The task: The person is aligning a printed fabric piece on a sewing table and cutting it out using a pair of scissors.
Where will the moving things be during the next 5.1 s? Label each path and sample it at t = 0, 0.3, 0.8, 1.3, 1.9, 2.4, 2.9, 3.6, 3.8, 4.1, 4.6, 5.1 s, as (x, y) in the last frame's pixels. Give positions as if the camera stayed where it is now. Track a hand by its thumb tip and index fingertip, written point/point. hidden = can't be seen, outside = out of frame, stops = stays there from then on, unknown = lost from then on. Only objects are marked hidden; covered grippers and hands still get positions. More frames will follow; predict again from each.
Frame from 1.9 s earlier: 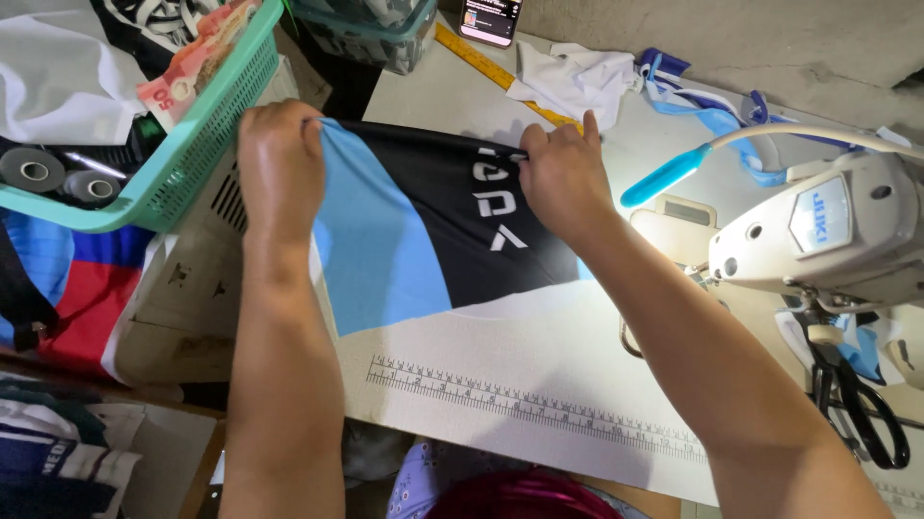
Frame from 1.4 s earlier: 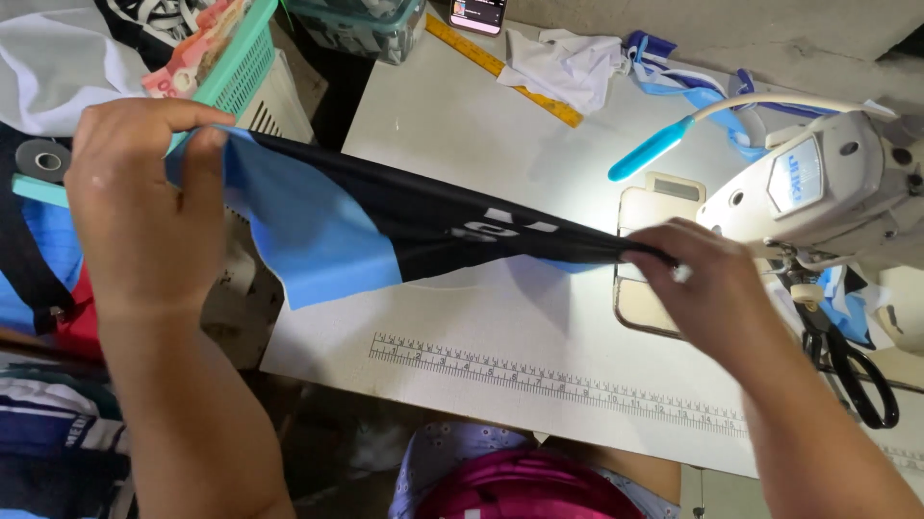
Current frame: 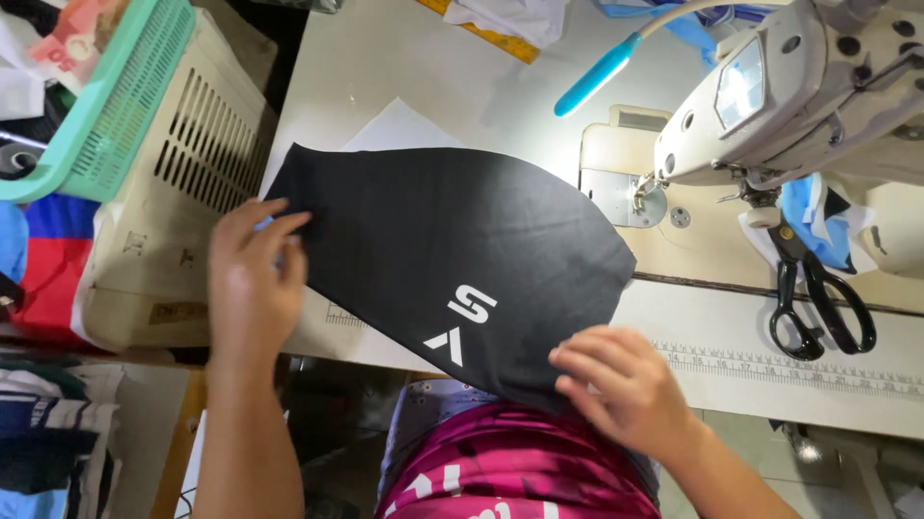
black and blue printed fabric piece: (455, 267) (444, 265) (444, 259) (451, 238) (455, 286) (463, 280) (467, 287) (502, 287) (519, 298) (461, 157) (449, 229) (453, 240)
left hand: (284, 238)/(303, 217) (369, 238)/(347, 181) (259, 259)/(254, 270) (343, 310)/(323, 328) (468, 402)/(467, 402) (478, 399)/(479, 406) (486, 400)/(480, 406) (241, 387)/(233, 378) (195, 265)/(196, 253) (141, 49)/(139, 38) (280, 275)/(294, 274) (262, 294)/(280, 283)
right hand: (555, 384)/(554, 360) (561, 355)/(556, 324) (496, 455)/(486, 414) (314, 272)/(291, 273) (301, 218)/(308, 220) (343, 183)/(335, 192) (366, 178)/(351, 181) (732, 141)/(691, 135) unknown

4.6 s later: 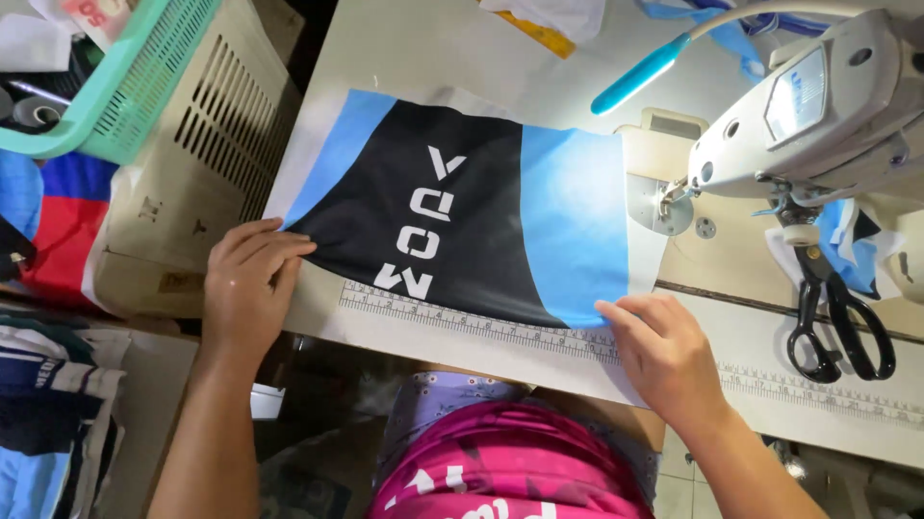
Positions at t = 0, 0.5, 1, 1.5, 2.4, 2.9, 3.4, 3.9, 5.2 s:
black and blue printed fabric piece: (469, 216) (472, 228) (471, 235) (473, 237) (468, 227) (463, 224) (461, 214) (463, 221) (464, 232)
left hand: (294, 249)/(308, 249) (274, 267)/(293, 258) (263, 265)/(284, 247) (297, 231)/(289, 218) (341, 91)/(340, 87) (329, 84)/(329, 76) (270, 245)/(265, 247) (271, 263)/(263, 263) (255, 264)/(256, 243)
right hand: (619, 314)/(599, 309) (638, 331)/(621, 331) (628, 344)/(630, 326) (626, 336)/(628, 322) (591, 166)/(596, 165) (583, 164)/(587, 153) (607, 335)/(605, 309) (604, 342)/(599, 322) (635, 357)/(606, 350)

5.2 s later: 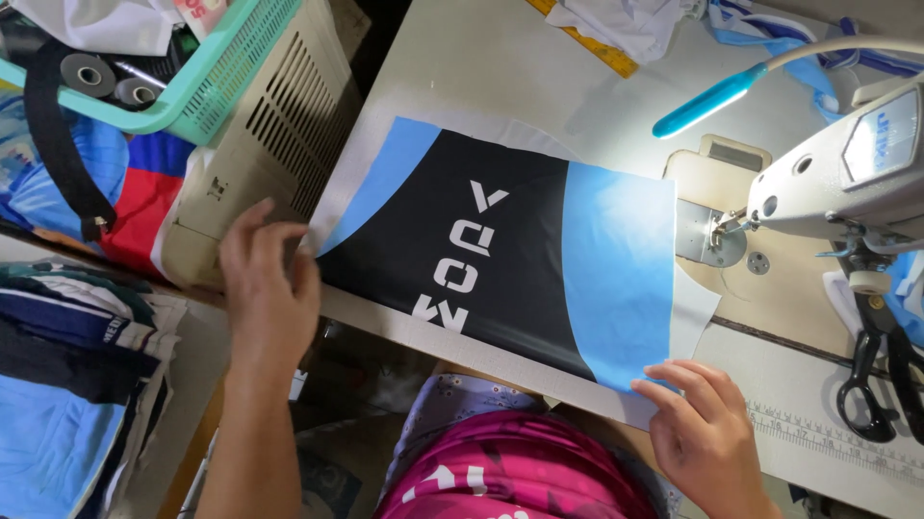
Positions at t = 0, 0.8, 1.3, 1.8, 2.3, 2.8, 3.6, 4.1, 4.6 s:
black and blue printed fabric piece: (508, 249) (522, 255) (492, 260) (480, 254) (477, 256) (472, 261) (480, 266) (482, 284) (484, 282)
black tailor's scissors: (879, 350) (879, 350) (879, 350) (873, 341) (865, 340) (900, 401) (630, 504) (604, 490) (607, 487)
left hand: (306, 258)/(309, 239) (414, 290)/(388, 215) (465, 330)/(465, 264) (598, 411)/(608, 329) (582, 421)/(622, 361) (580, 415)/(603, 366) (576, 372)/(577, 373) (574, 378)/(576, 389) (587, 381)/(596, 396)
right hand: (669, 395)/(639, 384) (636, 406)/(651, 386) (718, 384)/(725, 354) (890, 393)/(917, 363) (861, 373)/(881, 383) (860, 435)/(886, 436) outside outside outside

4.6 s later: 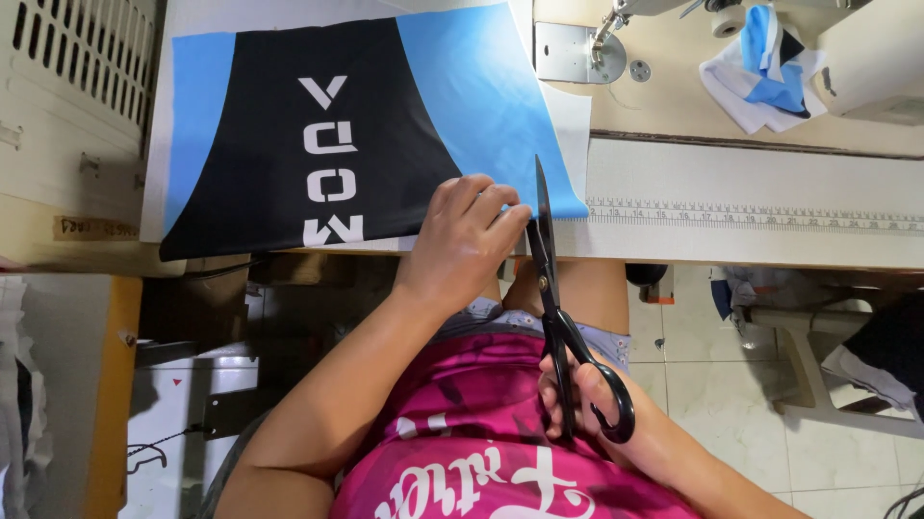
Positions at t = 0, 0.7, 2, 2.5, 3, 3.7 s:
black and blue printed fabric piece: (368, 133) (369, 137) (365, 123) (365, 116) (366, 118) (366, 109)
black tailor's scissors: (554, 310) (547, 304) (538, 237) (535, 224) (530, 194) (528, 156)
right hand: (581, 366)/(542, 370) (568, 355)/(537, 369) (557, 285)/(530, 313) (557, 276)/(530, 306) (551, 245)/(526, 281) (562, 206)/(525, 255)

